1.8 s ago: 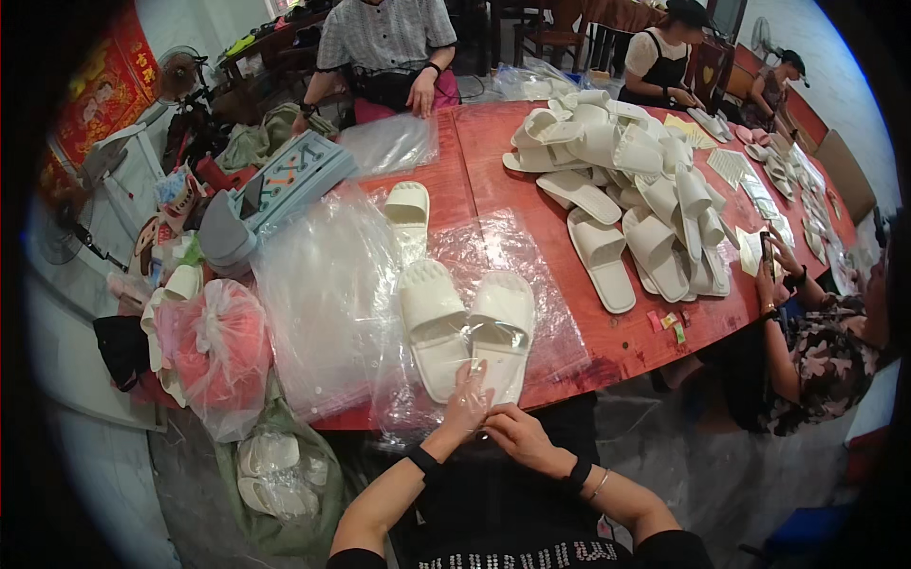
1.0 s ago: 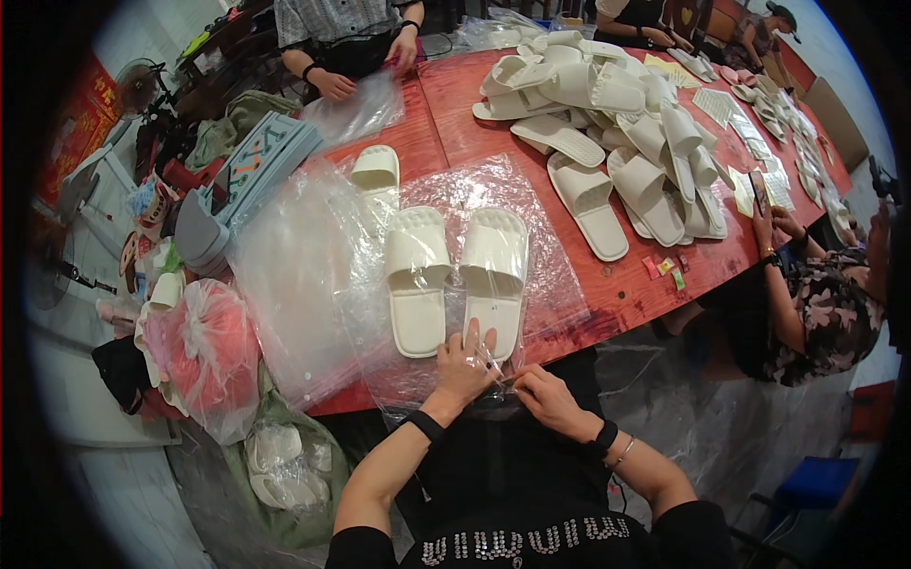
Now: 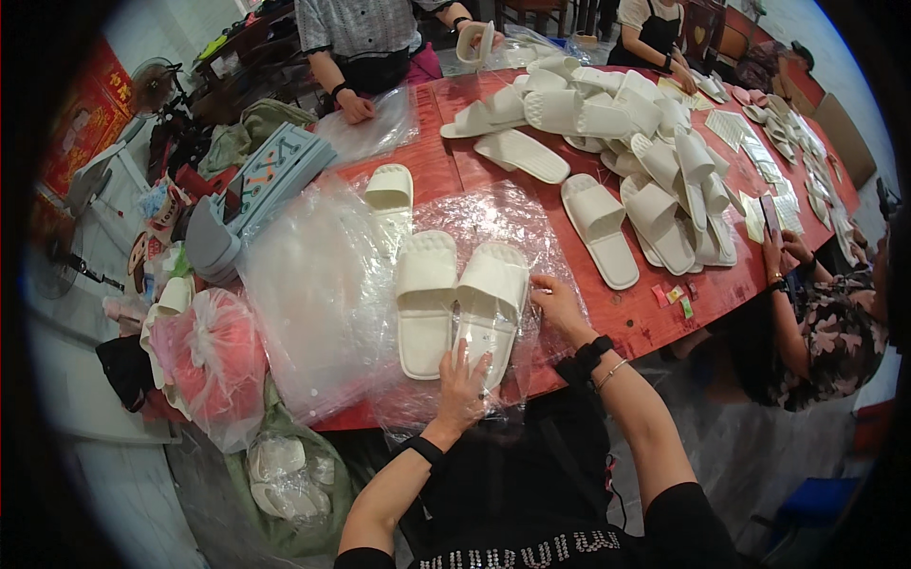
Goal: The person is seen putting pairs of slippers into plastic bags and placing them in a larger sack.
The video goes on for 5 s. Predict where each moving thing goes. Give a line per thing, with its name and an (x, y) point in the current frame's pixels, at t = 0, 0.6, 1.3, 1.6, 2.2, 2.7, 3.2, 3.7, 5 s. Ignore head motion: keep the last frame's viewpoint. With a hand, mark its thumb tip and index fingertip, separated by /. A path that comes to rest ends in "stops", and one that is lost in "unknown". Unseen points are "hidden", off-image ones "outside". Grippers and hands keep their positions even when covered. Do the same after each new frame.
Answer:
pair of white slippers: (460, 307) (457, 304) (465, 285) (464, 287) (465, 290) (466, 299) (272, 312) (245, 494) hidden
clear plastic bag: (455, 324) (452, 323) (456, 306) (455, 308) (460, 306) (465, 303) (279, 305) (261, 492) hidden
clear plastic bag: hidden hidden hidden hidden hidden (525, 258) (525, 258) (525, 258) (502, 289)
left hand: (494, 388)/(486, 353) (498, 386)/(485, 353) (456, 439)/(458, 420) (386, 339)/(371, 310) (426, 353)/(420, 304) (454, 356)/(465, 332) (249, 373)/(245, 365) (278, 512)/(266, 503) (464, 375)/(476, 345)
right hand: (534, 292)/(533, 277) (533, 298)/(534, 280) (502, 365)/(519, 316) (515, 379)/(508, 348) (511, 326)/(507, 341) (490, 337)/(487, 350) (492, 389)/(481, 348) (498, 380)/(490, 343) (490, 379)/(484, 354)

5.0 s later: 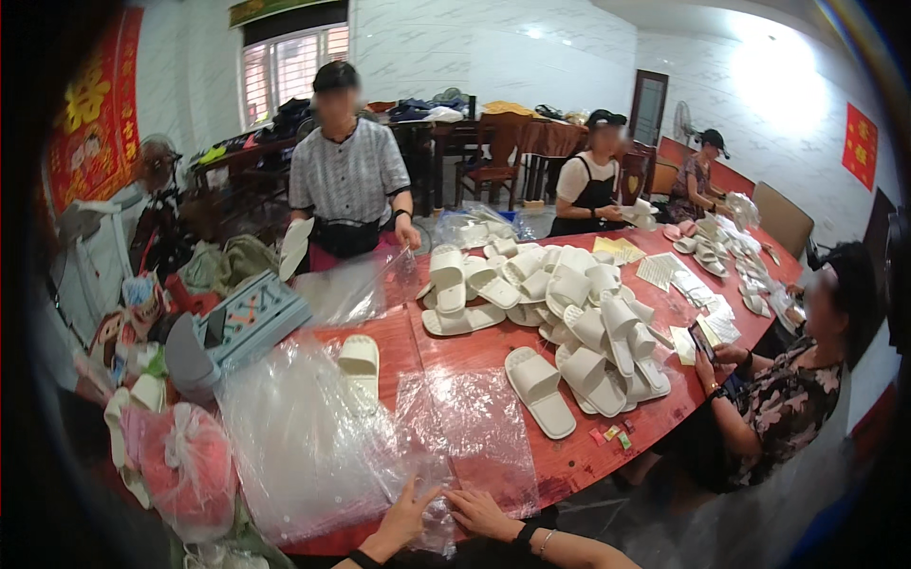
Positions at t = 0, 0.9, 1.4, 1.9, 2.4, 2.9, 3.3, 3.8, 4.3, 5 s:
clear plastic bag: (458, 444) (448, 445) (448, 460) (449, 465) (483, 467) (499, 465) (502, 460) (492, 464) (496, 463) (491, 440)
left hand: (427, 512)/(437, 486) (281, 468)/(267, 442) (285, 482)/(271, 460) (337, 496)/(319, 470) (366, 485)/(352, 463) (348, 476)/(346, 463) (351, 472)/(352, 468) (313, 470)/(296, 452) (301, 448)/(278, 443) (264, 458)/(244, 447)
right hand: (451, 516)/(444, 495) (447, 505)/(450, 499) (449, 506)/(446, 498) (451, 518)/(445, 509) (467, 521)/(466, 519) (479, 516)/(475, 516) (464, 510)/(469, 505) (449, 511)/(443, 496) (418, 508)/(391, 487) (360, 470)/(354, 445)

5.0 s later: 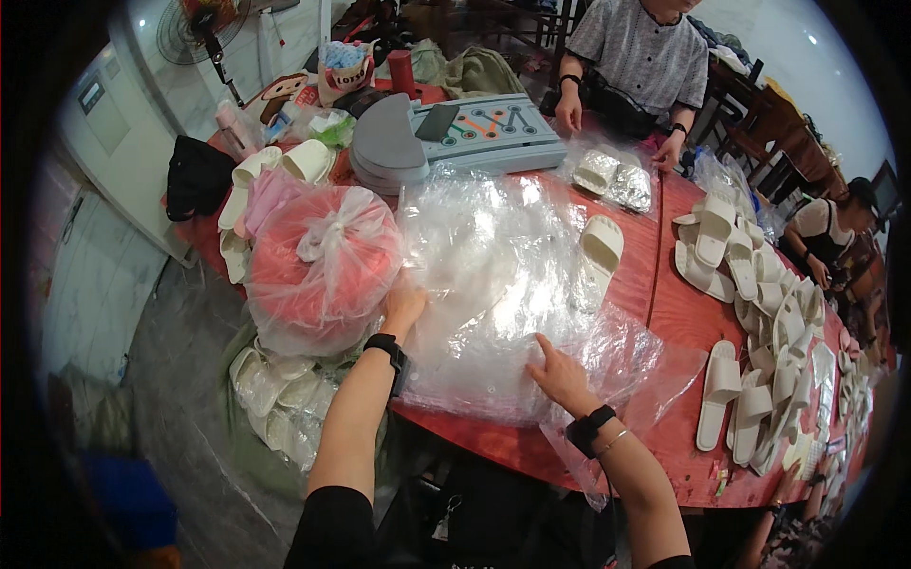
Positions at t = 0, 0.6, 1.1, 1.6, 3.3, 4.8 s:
clear plastic bag: (619, 391) (591, 377) (533, 329) (521, 327) (594, 450) (558, 381)
stack of clear plastic bags: (487, 292) (495, 274) stops
knotted bag with red contents: (325, 265) (324, 265) (330, 253) (332, 252) (396, 277) (396, 277)
left hand: (424, 291)/(406, 267) (392, 278)/(377, 242) (362, 266)/(358, 263) (331, 256)/(328, 252) (527, 425)/(558, 405) (488, 399)/(477, 396)
right hand: (531, 365)/(541, 334) (508, 338)/(506, 314) (456, 323)/(437, 284) (438, 322)/(429, 300) (598, 479)/(599, 463) (806, 373)/(806, 364)

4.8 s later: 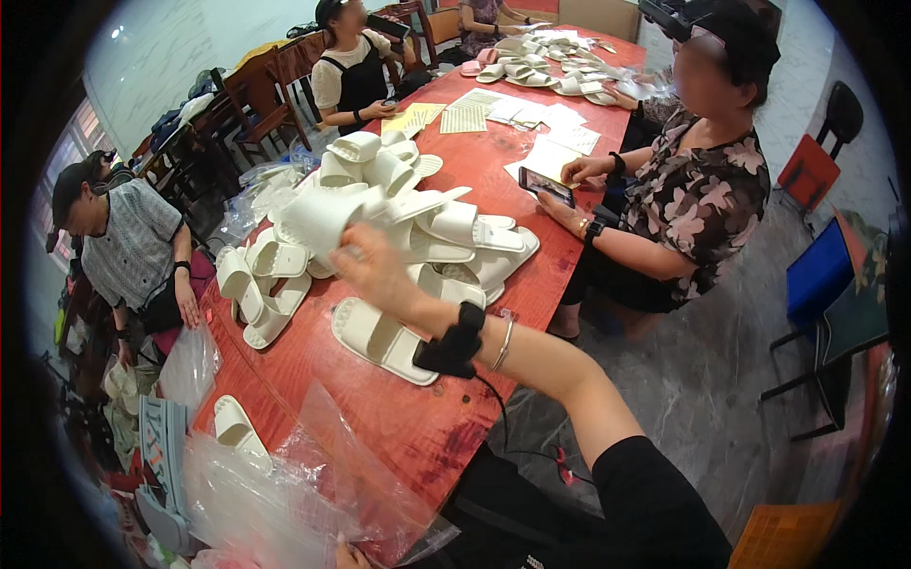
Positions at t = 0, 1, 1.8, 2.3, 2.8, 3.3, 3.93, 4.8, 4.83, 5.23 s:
clear plastic bag: (356, 477) (309, 507) (326, 517) (347, 526) (351, 514) (346, 498) (353, 507) (369, 521) (366, 523) (391, 529)
white slipper: (325, 225) (345, 446) stops
white slipper: (296, 228) (312, 365) stops
left hand: (353, 546)/(354, 549) (301, 558)/(270, 543) outside outside outside/(367, 568) outside/(368, 568) outside (381, 564)/(377, 556) (373, 547)/(368, 536) (373, 446)/(349, 419)
right hand: (333, 256)/(334, 242) (354, 531)/(320, 509) outside (431, 564)/(406, 568) outside (391, 541)/(377, 531) (384, 546)/(367, 535) (406, 539)/(395, 532) (408, 541)/(399, 535) (422, 535)/(416, 532)

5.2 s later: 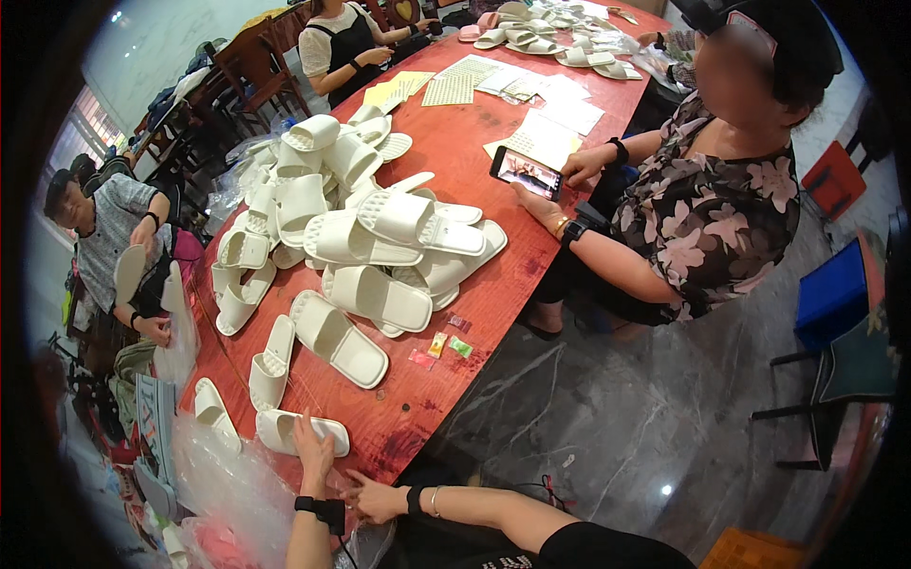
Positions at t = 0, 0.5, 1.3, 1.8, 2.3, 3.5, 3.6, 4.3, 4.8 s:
clear plastic bag: (342, 512) (341, 508) (327, 494) (321, 489) (319, 479) (311, 477) (312, 474) (315, 493) (331, 502)
white slipper: (302, 434) (298, 434) (278, 417) (274, 412) (267, 401) (262, 397) (263, 397) (257, 403) (372, 448)
white slipper: (270, 364) (270, 364) (270, 364) (270, 364) (269, 330) (268, 333) (269, 333) (225, 365) (313, 413)
left hand: (328, 436)/(307, 408) (300, 407)/(270, 398) (288, 398)/(275, 379) (278, 384)/(246, 369) (276, 366)/(247, 359) (267, 357)/(249, 360) (266, 352)/(247, 359) (253, 396)/(250, 380) (345, 446)/(330, 417)

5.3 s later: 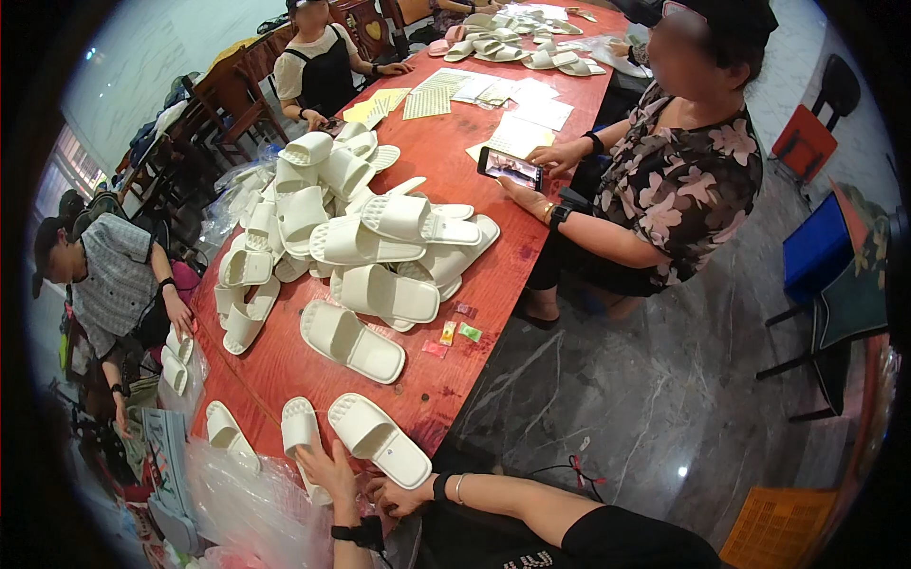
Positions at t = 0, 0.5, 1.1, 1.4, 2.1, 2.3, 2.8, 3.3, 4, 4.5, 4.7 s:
clear plastic bag: (370, 519) (375, 525) (376, 526) (381, 524) (361, 511) (371, 514) (345, 507) (320, 495) (309, 469) (303, 481) (302, 471)
white slipper: (379, 441) (354, 437) (355, 433) (345, 432) hidden hidden hidden hidden hidden (348, 560) (351, 553)
white slipper: (305, 444) (303, 441) (303, 439) (303, 433) hidden hidden hidden hidden hidden (307, 539) (306, 528)
right hand: (395, 516)/(390, 512) (387, 513)/(379, 506) (394, 515)/(389, 510) (396, 516)/(393, 509) (380, 514)/(380, 511) (352, 492)/(356, 489) (335, 480)/(328, 475) (320, 496)/(294, 479) (354, 505)/(329, 502) (347, 523)/(309, 519) (356, 529)/(316, 526)

